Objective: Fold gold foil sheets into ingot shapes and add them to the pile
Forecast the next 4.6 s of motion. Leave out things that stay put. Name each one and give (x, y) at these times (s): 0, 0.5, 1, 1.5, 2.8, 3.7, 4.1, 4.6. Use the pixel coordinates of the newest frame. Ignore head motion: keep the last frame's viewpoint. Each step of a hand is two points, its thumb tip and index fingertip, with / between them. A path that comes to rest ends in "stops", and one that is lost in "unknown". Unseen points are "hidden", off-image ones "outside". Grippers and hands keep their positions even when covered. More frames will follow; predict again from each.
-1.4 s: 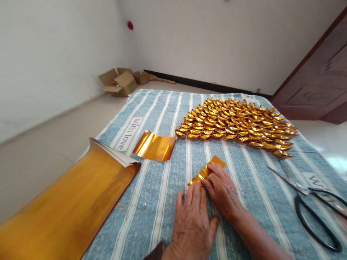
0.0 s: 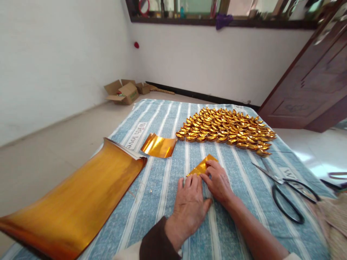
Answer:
left hand: (209, 198)/(203, 179) (211, 197)/(203, 181) (211, 198)/(203, 178) (202, 196)/(195, 178) (205, 199)/(200, 178) (199, 187)/(198, 174) (197, 176)/(196, 172) (195, 167)/(199, 165)
right hand: (203, 173)/(205, 177) (208, 174)/(206, 175) (202, 173)/(204, 173) (202, 174)/(205, 173) (203, 173)/(205, 173) (213, 166)/(211, 161) (213, 167)/(212, 173) (210, 170)/(209, 175)

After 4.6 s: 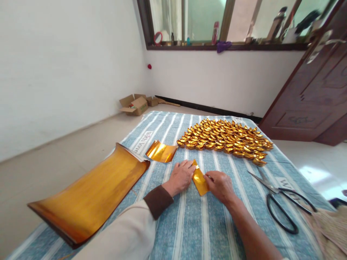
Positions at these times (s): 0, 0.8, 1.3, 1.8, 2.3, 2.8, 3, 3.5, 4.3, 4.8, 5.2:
small folded gold foil piece: (200, 179) (197, 179) (196, 180) (195, 176) (195, 175) stops
left hand: (193, 172)/(196, 171) (197, 177)/(199, 178) (192, 194)/(194, 188) (188, 186)/(190, 189) (189, 190)/(192, 188) (187, 181)/(189, 184) (186, 180)/(186, 184) (186, 177)/(184, 180) (202, 210)/(198, 185) (202, 210)/(196, 186) (200, 209)/(195, 186)
right hand: (206, 176)/(206, 181) (202, 177)/(199, 174) (207, 183)/(198, 178) (200, 188)/(196, 179) (197, 183)/(197, 181) (195, 180)/(198, 183) stops

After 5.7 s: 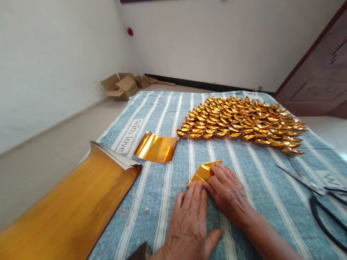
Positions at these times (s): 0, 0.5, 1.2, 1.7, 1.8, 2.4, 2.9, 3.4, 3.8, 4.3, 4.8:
right hand: (206, 182)/(209, 184) (206, 182)/(209, 184) (206, 182)/(208, 183) (206, 182)/(208, 184) (206, 182)/(208, 184) (207, 181)/(207, 183) (209, 184)/(203, 177) stops

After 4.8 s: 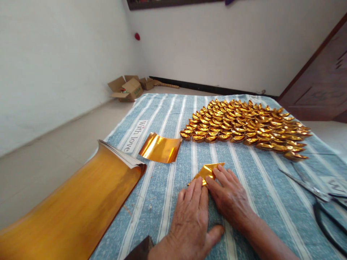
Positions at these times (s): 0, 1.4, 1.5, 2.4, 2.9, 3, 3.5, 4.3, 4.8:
small folded gold foil piece: (206, 173) (207, 174) (207, 175) (207, 176) (206, 176) (206, 176) (204, 176) (205, 176) (204, 181)
left hand: (213, 223)/(208, 188) (218, 223)/(209, 186) (221, 223)/(208, 187) (217, 223)/(209, 187) (214, 223)/(204, 185) (211, 221)/(201, 185) (193, 210)/(183, 185) (207, 219)/(201, 194) (211, 220)/(202, 193)
right hand: (212, 185)/(205, 179) (215, 194)/(207, 187) (215, 194)/(207, 186) (214, 193)/(207, 187) (213, 193)/(206, 187) (213, 193)/(206, 187) (212, 193)/(206, 187) (212, 193)/(206, 187) (223, 183)/(213, 177)

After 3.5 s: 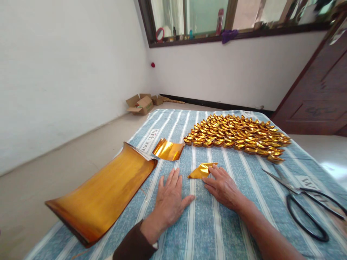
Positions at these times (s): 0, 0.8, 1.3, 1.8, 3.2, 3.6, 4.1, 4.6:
left hand: (191, 195)/(184, 177) (201, 202)/(198, 184) (204, 202)/(199, 183) (202, 201)/(198, 184) (187, 176)/(193, 171) (186, 175)/(191, 172) (188, 175)/(190, 177) (211, 203)/(204, 183)
right hand: (207, 185)/(202, 180) (206, 184)/(202, 180) (213, 174)/(207, 170) (210, 170)/(205, 167) (202, 174)/(204, 178) stops

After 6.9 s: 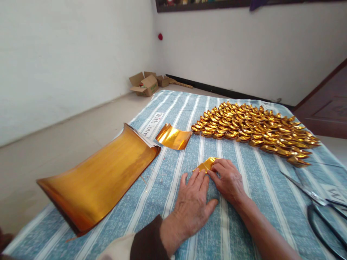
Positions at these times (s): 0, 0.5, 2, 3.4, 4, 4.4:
left hand: (217, 199)/(211, 178) (218, 200)/(211, 179) (218, 201)/(211, 177) (209, 197)/(208, 173) (200, 190)/(197, 172) (197, 186)/(193, 173)

